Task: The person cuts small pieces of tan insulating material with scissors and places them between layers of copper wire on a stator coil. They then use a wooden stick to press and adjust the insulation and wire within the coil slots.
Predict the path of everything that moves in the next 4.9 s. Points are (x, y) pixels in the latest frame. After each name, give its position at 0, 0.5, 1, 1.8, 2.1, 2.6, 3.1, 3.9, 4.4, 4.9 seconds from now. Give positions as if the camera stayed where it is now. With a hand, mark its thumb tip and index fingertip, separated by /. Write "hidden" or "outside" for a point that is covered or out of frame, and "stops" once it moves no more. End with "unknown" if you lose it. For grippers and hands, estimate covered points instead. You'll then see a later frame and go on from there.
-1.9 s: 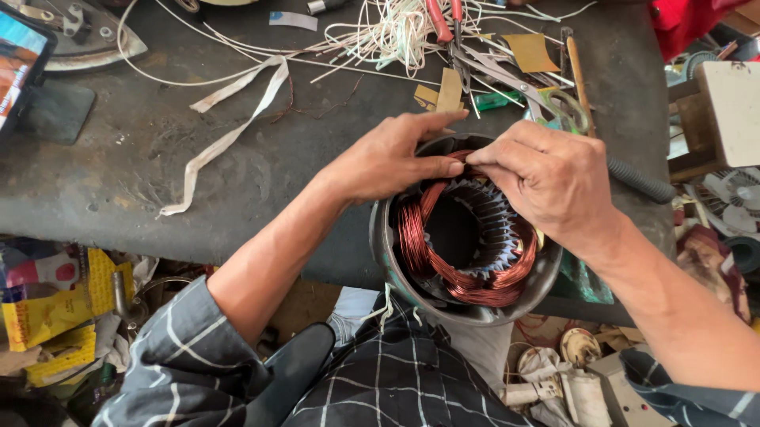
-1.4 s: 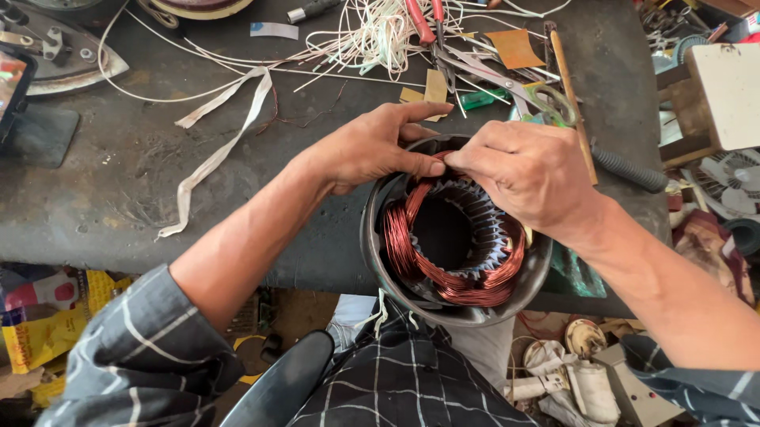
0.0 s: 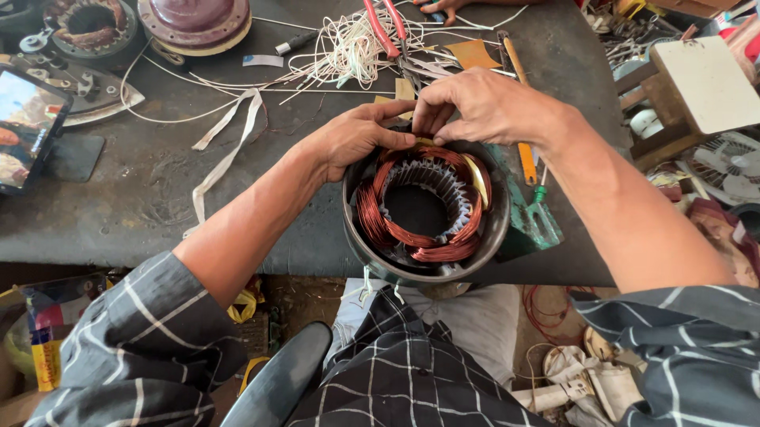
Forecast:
motor stator with copper coils in green housing: (425, 208) (426, 203) (427, 204) (424, 206) (426, 205) (426, 205) (426, 205) (423, 203) (426, 203) (463, 189)
tan insulation paper piece: (405, 91) (405, 91) (405, 91) (405, 91) (405, 91) (401, 94) (397, 98) (603, 160) (573, 159) (527, 61)
left hand: (412, 141)/(427, 109) (410, 138)/(424, 102) (407, 136)/(417, 93) (407, 135)/(417, 90) (397, 109)/(407, 82) (352, 60)/(358, 48) (355, 58)/(363, 50) (394, 90)/(420, 95) (403, 110)/(441, 110) (399, 165)/(390, 121)
right hand: (441, 140)/(423, 127) (438, 129)/(423, 119) (434, 139)/(428, 126) (414, 157)/(428, 135) (425, 115)/(431, 95) (406, 102)/(381, 67) (409, 87)/(397, 77) (598, 196)/(590, 173) (582, 195)/(565, 164) (560, 78)/(526, 70)

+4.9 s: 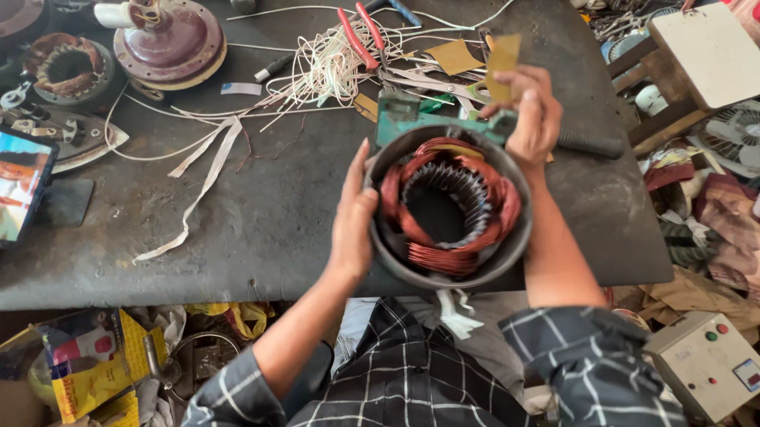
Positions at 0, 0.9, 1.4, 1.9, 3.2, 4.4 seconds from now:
motor stator with copper coils in green housing: (448, 204) (466, 198) (461, 198) (461, 201) stops
tan insulation paper piece: (502, 68) (594, 156) (554, 194) (536, 192) (511, 163) (510, 168)
left hand: (374, 192)/(364, 144) (497, 164)/(534, 116) (481, 157)/(530, 102) (478, 158)/(526, 102) (474, 152)/(515, 98) (477, 159)/(529, 110)
right hand: (534, 86)/(499, 79) (571, 167)/(631, 125) (560, 196)/(575, 188) (536, 194)/(561, 168) (519, 169)/(524, 158) (517, 180)/(526, 170)

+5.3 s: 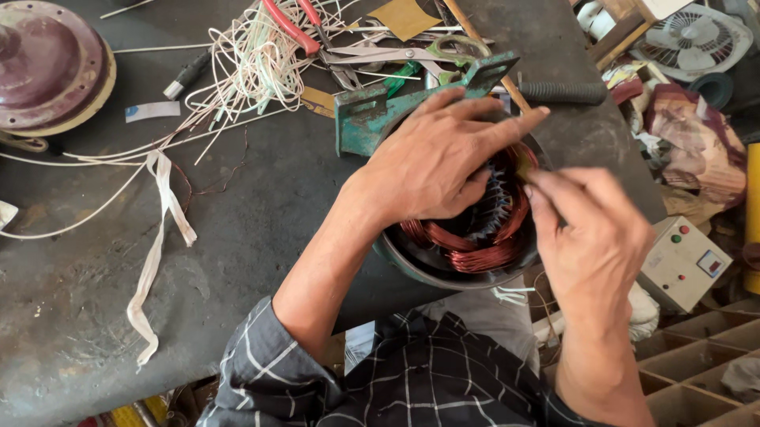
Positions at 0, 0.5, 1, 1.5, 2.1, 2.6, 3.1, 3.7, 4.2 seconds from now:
motor stator with copper coils in green housing: (461, 204) (472, 185) (472, 180) (467, 181) (469, 174) (468, 167) (466, 184) (458, 200) (459, 194)
tan insulation paper piece: (525, 165) (538, 149) (543, 143) (541, 144) (537, 139) (532, 146) (529, 142) (533, 173) (533, 173)
left hand: (474, 177)/(541, 95) (484, 185)/(550, 103) (489, 188)/(546, 94) (487, 188)/(547, 87) (492, 188)/(542, 94) (490, 175)/(531, 85) (483, 180)/(516, 100) (452, 137)/(493, 87) (322, 91)/(351, 56)
right hand: (534, 192)/(540, 170) (541, 200)/(546, 180) (513, 238)/(547, 180) (541, 174)/(544, 142) (546, 185)/(540, 148) (536, 186)/(530, 125) (535, 192)/(504, 117) (530, 212)/(507, 111) (572, 227)/(588, 191)

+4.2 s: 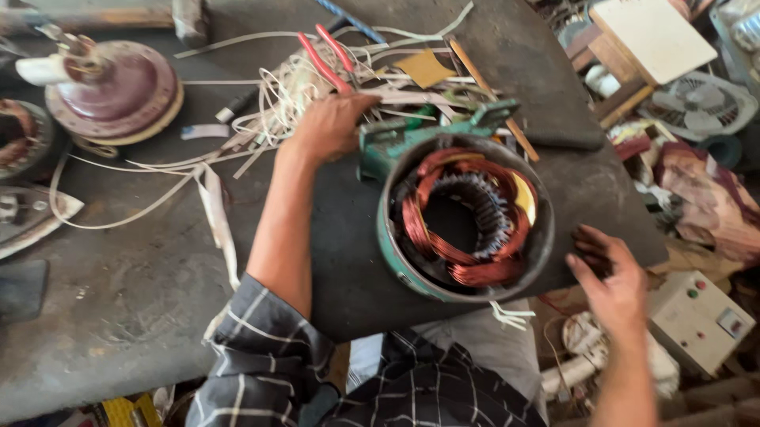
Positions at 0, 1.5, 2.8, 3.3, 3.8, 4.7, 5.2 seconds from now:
left hand: (350, 123)/(377, 96) (440, 139)/(451, 51) (437, 133)/(441, 66) (435, 132)/(438, 65) (436, 131)/(438, 63) (433, 131)/(438, 59) (435, 131)/(441, 57)
right hand: (571, 256)/(585, 223) (508, 208)/(508, 202) (522, 277)/(525, 249) (525, 279)/(513, 253) (525, 262)/(519, 249) (523, 263)/(522, 252) (531, 264)/(527, 249)

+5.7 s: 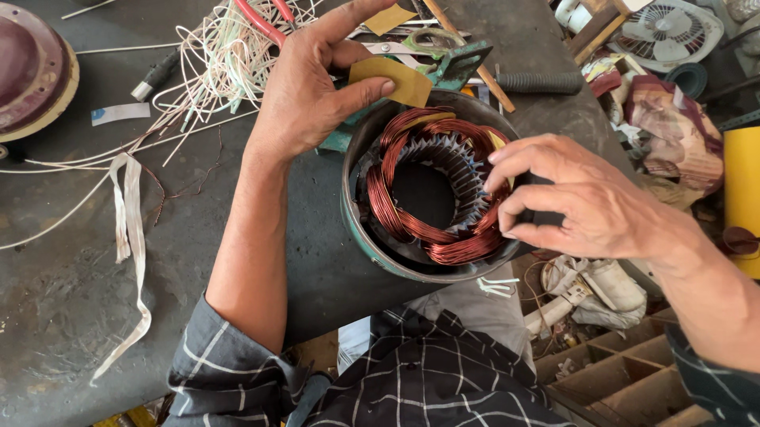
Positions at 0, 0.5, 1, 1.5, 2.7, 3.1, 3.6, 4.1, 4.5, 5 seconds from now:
tan insulation paper piece: (391, 81) (392, 81) (392, 80) (391, 79) (515, 166) (546, 224) (528, 232) (506, 233) (481, 232) hidden
left hand: (393, 88)/(384, 2) (388, 90)/(383, 4) (387, 90)/(382, 8) (386, 88)/(381, 6) (503, 179)/(559, 87) (447, 265)/(536, 148) (432, 243)/(488, 127) (431, 231)/(489, 117) (431, 230)/(484, 116) (425, 234)/(476, 114)
right hand: (510, 240)/(511, 224) (508, 237)/(504, 222) (509, 239)/(509, 223) (505, 232)/(505, 217) (519, 179)/(534, 163) (571, 219)/(577, 216) (540, 231)/(554, 231) (518, 224)/(528, 224) (492, 234)/(496, 217) (487, 234)/(479, 226)

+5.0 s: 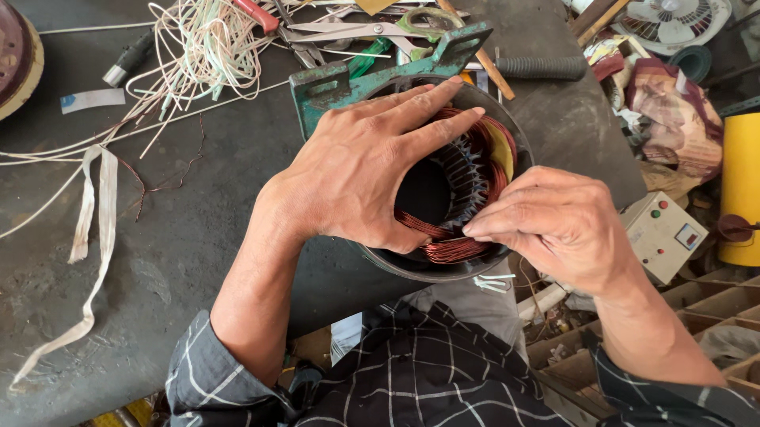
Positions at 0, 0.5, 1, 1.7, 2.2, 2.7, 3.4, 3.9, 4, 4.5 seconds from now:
tan insulation paper piece: hidden hidden hidden (482, 245) (490, 247) (491, 238) (475, 239) (477, 240) (474, 243) (486, 273)
left hand: (417, 234)/(473, 107) (419, 232)/(465, 106) (424, 243)/(458, 146) (480, 292)/(487, 257) (471, 294)/(490, 259) (477, 285)/(477, 264) (478, 278)/(473, 259) (478, 275)/(466, 245) (477, 277)/(466, 246) (480, 303)/(483, 277)
right hand: (482, 234)/(474, 227) (484, 233)/(464, 226) (473, 274)/(482, 228) (478, 284)/(490, 241) (477, 287)/(498, 242) (477, 284)/(503, 238) (476, 278)/(485, 240) (485, 282)/(496, 237) (486, 283)/(496, 237) (495, 303)/(510, 267)

